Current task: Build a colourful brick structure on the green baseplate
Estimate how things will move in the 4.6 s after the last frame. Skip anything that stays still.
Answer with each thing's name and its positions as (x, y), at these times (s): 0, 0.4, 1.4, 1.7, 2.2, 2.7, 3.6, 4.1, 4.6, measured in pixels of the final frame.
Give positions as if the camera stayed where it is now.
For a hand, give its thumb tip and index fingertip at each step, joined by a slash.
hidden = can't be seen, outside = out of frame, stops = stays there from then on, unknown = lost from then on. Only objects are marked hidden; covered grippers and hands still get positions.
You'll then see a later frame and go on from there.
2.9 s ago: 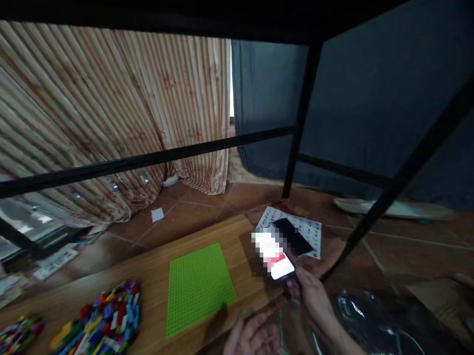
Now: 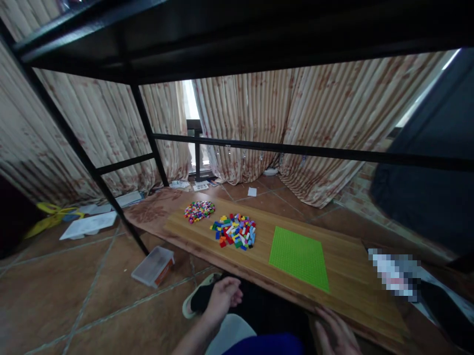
yellow brick: hidden hidden hidden hidden (215, 208) (210, 215) (200, 227) (205, 228) (214, 230)
lime green brick: hidden hidden hidden hidden hidden hidden (213, 211) (217, 215) (232, 226)
left hand: (240, 282)/(241, 286) (221, 252)/(220, 245) (214, 237)/(214, 232) (214, 232)/(217, 227) (216, 226)/(218, 221) (216, 213)/(221, 212) (202, 227)/(203, 226) (206, 229)/(207, 226) (216, 230)/(217, 228)
right hand: (314, 323)/(311, 309) (266, 269)/(263, 262) (229, 223)/(223, 220) (228, 223)/(222, 222) (230, 219)/(226, 219) (230, 219)/(226, 220) (213, 214)/(212, 211) (219, 217)/(218, 217) (234, 226)/(233, 226)

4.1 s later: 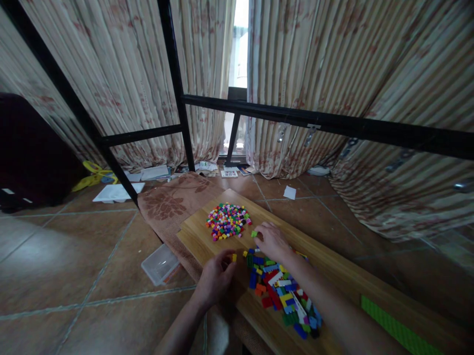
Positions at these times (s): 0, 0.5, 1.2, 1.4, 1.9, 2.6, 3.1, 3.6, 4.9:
green baseplate: (409, 340) (409, 340) (409, 340) outside outside outside outside stops
yellow brick: (234, 257) (251, 274) outside outside outside outside outside (389, 354) (383, 354)
lime green brick: (254, 234) (281, 272) hidden hidden hidden hidden hidden hidden hidden
left hand: (236, 263)/(238, 252) (256, 280)/(256, 268) outside outside outside outside outside outside outside
right hand: (256, 238)/(255, 238) (286, 273)/(284, 273) outside outside outside outside outside outside/(381, 350) outside/(375, 353)

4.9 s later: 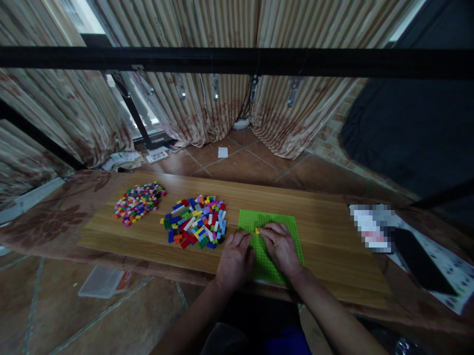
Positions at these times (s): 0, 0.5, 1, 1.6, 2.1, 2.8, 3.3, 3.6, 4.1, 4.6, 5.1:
clump of yellow and blue bricks: hidden hidden hidden hidden hidden hidden hidden hidden (210, 234) (220, 252) (220, 259)
left hand: (250, 251)/(255, 238) (252, 247)/(257, 231) (253, 247)/(256, 231) (250, 246)/(256, 231) (244, 269)/(249, 252) (251, 274)/(253, 254) (251, 279)/(251, 254) (253, 283)/(250, 255) (203, 258)/(207, 246) (223, 261)/(224, 252) (222, 261)/(222, 255)
right hand: (261, 234)/(255, 233) (262, 233)/(257, 233) (264, 228)/(262, 229) (263, 229)/(260, 232) (263, 245)/(259, 233) (231, 246)/(225, 236) (197, 240)/(201, 231) (199, 236)/(201, 230) (212, 240)/(209, 229) (221, 258)/(221, 246) (236, 254)/(234, 248)

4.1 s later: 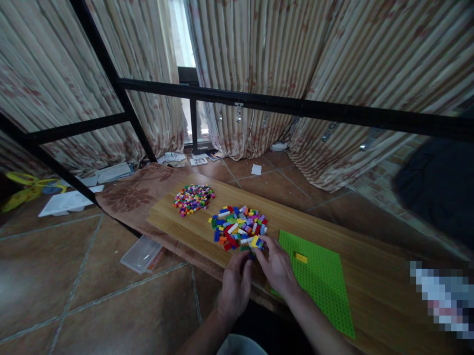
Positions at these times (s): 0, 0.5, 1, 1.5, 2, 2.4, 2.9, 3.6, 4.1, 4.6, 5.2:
clump of yellow and blue bricks: (256, 243) (271, 262) (270, 268) (271, 275) (271, 266) (272, 265) (261, 257) (258, 251) (252, 250) hidden hidden
left hand: (250, 263)/(253, 253) (275, 271)/(274, 263) (276, 271)/(271, 266) (277, 276)/(272, 272) (273, 268)/(269, 266) (272, 261)/(269, 259) (268, 261)/(266, 261) (261, 250)/(260, 249) (252, 248)/(252, 246) (252, 251)/(251, 239) (245, 251)/(246, 242)
right hand: (258, 249)/(256, 238) (273, 267)/(270, 257) (288, 269)/(283, 264) (273, 269)/(268, 270) (278, 259)/(271, 263) unknown

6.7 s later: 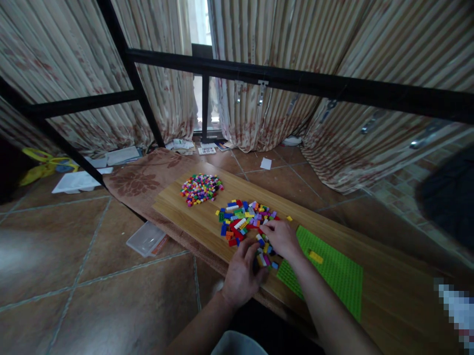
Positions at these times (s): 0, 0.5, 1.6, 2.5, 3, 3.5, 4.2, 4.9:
blue brick: hidden hidden (260, 238) (274, 264) (277, 263) (331, 296) (349, 273) (342, 270)
left hand: (264, 270)/(263, 246) (261, 261)/(263, 247) (265, 241)/(260, 233) (272, 271)/(278, 266) (275, 269)/(274, 258) (330, 303)/(328, 289) (324, 269)/(328, 259) (325, 265)/(331, 259)
right hand: (260, 227)/(260, 232) (259, 228)/(260, 232) (269, 234)/(264, 232) (275, 214)/(273, 208) (309, 306)/(303, 284) (346, 316)/(334, 298) (351, 278)/(339, 269) (346, 275)/(336, 268)

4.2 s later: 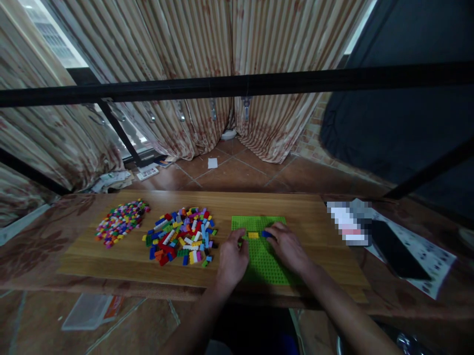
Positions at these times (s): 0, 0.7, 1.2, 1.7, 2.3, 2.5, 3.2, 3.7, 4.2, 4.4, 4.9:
left hand: (245, 242)/(248, 232) (249, 238)/(253, 230) (259, 234)/(258, 234) (258, 235)/(258, 234) (257, 230)/(259, 234) (249, 224)/(253, 230) (226, 243)/(232, 246) (193, 277)/(198, 268) (183, 276)/(184, 266) (182, 272)/(182, 261) (178, 269)/(180, 259)
right hand: (269, 238)/(262, 235) (266, 237)/(260, 235) (267, 237)/(261, 237) (266, 239)/(261, 237) (270, 229)/(265, 230) (267, 231)/(266, 233) (267, 227)/(268, 233) (244, 247)/(241, 248) (203, 271)/(200, 271) (205, 262)/(203, 264) (205, 250)/(203, 247)

